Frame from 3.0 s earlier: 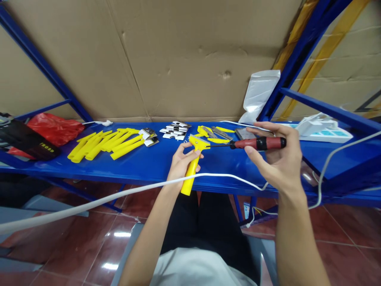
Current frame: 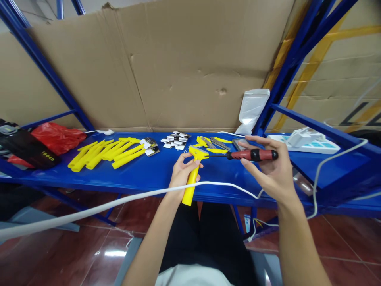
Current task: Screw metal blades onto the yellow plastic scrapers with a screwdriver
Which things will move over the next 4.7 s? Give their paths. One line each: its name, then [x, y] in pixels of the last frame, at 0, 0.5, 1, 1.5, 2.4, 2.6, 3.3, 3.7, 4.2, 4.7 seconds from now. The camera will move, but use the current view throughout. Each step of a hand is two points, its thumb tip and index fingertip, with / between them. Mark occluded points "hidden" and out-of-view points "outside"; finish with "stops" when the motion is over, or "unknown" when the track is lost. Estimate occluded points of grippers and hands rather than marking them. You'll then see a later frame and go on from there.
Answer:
red and black screwdriver: [246, 155] [247, 155] [247, 155] [245, 154] [244, 154] [244, 154] [244, 154] [243, 156] [257, 151] [314, 145]
right hand: [240, 162]/[257, 142] [242, 159]/[257, 145] [240, 158]/[257, 145] [240, 157]/[257, 143] [237, 157]/[254, 145] [239, 159]/[253, 146] [237, 156]/[255, 144] [234, 161]/[252, 144] [249, 153]/[269, 146] [327, 152]/[352, 153]

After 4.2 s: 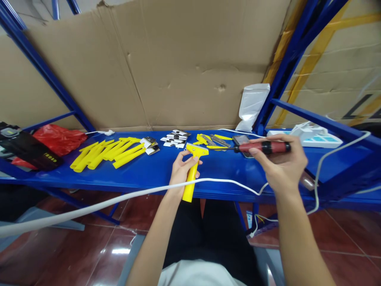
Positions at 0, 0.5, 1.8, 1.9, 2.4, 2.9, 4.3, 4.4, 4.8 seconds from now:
red and black screwdriver: [256, 147] [314, 139] [247, 151] stops
right hand: [248, 149]/[269, 141] [327, 145]/[353, 146] [238, 154]/[261, 145] [238, 154]/[261, 145] [237, 155]/[261, 146] [237, 159]/[262, 142] [240, 157]/[259, 142] stops

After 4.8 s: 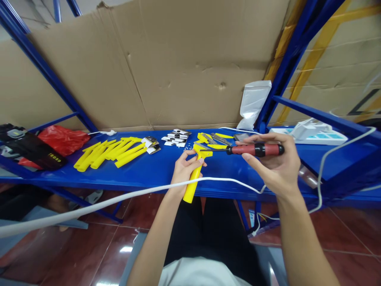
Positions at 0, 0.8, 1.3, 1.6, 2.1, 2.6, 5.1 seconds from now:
right hand: [241, 156]/[261, 139] [244, 154]/[258, 142] [246, 156]/[250, 151] [244, 159]/[252, 145] [247, 158]/[256, 146] [253, 156]/[256, 148] [253, 154]/[257, 148]

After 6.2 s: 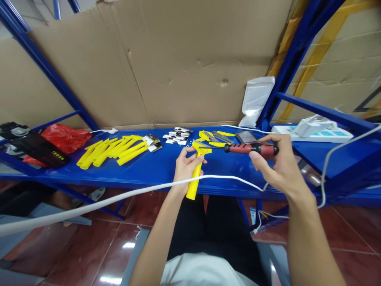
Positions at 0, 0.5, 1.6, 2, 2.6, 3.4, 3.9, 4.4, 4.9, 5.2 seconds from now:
yellow plastic scraper: [197, 168] [197, 167] [197, 168] [197, 168] [197, 168] [198, 168] [191, 159] [212, 170] [219, 161] [211, 156]
red and black screwdriver: [245, 149] [245, 149] [246, 149] [245, 150] [246, 150] [247, 152] [238, 149] [251, 147] [266, 143] [260, 143]
left hand: [209, 155]/[196, 151] [209, 155]/[195, 151] [210, 156]/[196, 151] [210, 155]/[197, 151] [210, 156]/[196, 151] [210, 155]/[197, 152] [195, 149]/[186, 144] [219, 162]/[207, 154] [225, 175]/[220, 165] [212, 162]/[215, 163]
right hand: [250, 152]/[258, 143] [248, 153]/[257, 147] [247, 152]/[256, 145] [245, 154]/[255, 151] [248, 154]/[255, 147] [246, 151]/[253, 162] [232, 158]/[235, 156] [230, 156]/[238, 159] [241, 145]/[243, 146] [239, 145]/[236, 153]

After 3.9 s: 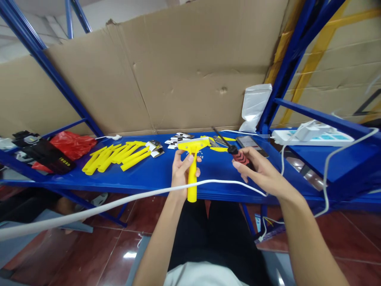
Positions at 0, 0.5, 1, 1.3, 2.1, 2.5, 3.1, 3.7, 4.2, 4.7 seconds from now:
yellow plastic scraper: [193, 164] [213, 175] [220, 166] [212, 161] [221, 162] [230, 164] [248, 154] [238, 155] [250, 147] [268, 143]
red and black screwdriver: [238, 155] [251, 153] [264, 148] [258, 149] [252, 153] [255, 155] [280, 148] [266, 145] [295, 141] [301, 151]
black and white card sleeve: hidden hidden hidden hidden hidden hidden hidden [186, 133] [214, 141] [230, 154]
left hand: [197, 155]/[187, 150] [220, 168]/[208, 159] [226, 180]/[221, 170] [212, 167]/[216, 169] [217, 168]/[228, 180] [220, 171]/[234, 185] [196, 134]/[192, 134] [188, 135]/[188, 131] [202, 140]/[211, 130] [218, 156]/[227, 143]
right hand: [232, 163]/[236, 161] [230, 161]/[238, 164] [240, 151]/[242, 152] [238, 151]/[236, 159] [219, 165]/[237, 165] [222, 161]/[240, 165] [243, 152]/[258, 157] [240, 149]/[243, 146] [255, 142]/[262, 138] [266, 140]/[273, 138]

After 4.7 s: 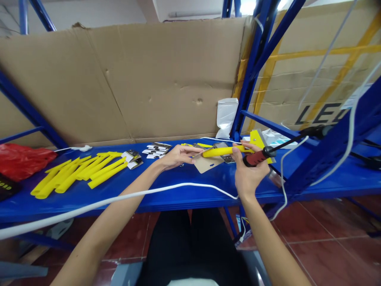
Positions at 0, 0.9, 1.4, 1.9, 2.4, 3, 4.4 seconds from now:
yellow plastic scraper: [237, 150] [217, 154] [193, 135] [208, 147] [204, 151] [194, 163] [179, 145]
red and black screwdriver: [261, 156] [243, 155] [228, 157] [231, 154] [250, 150] [236, 151] [236, 150]
black and white card sleeve: [207, 161] [204, 161] [192, 145] [202, 152] [216, 143] [207, 150] [187, 127]
left hand: [196, 164]/[204, 151] [212, 171]/[210, 164] [200, 147]/[200, 149] [208, 162]/[204, 162] [206, 164]/[207, 161] [206, 154]/[200, 159] [183, 133]/[197, 141]
right hand: [235, 147]/[241, 145] [217, 154]/[221, 151] [206, 158]/[211, 149] [211, 155]/[215, 155] [225, 148]/[229, 150] [216, 153]/[219, 150] [216, 153]/[217, 149]

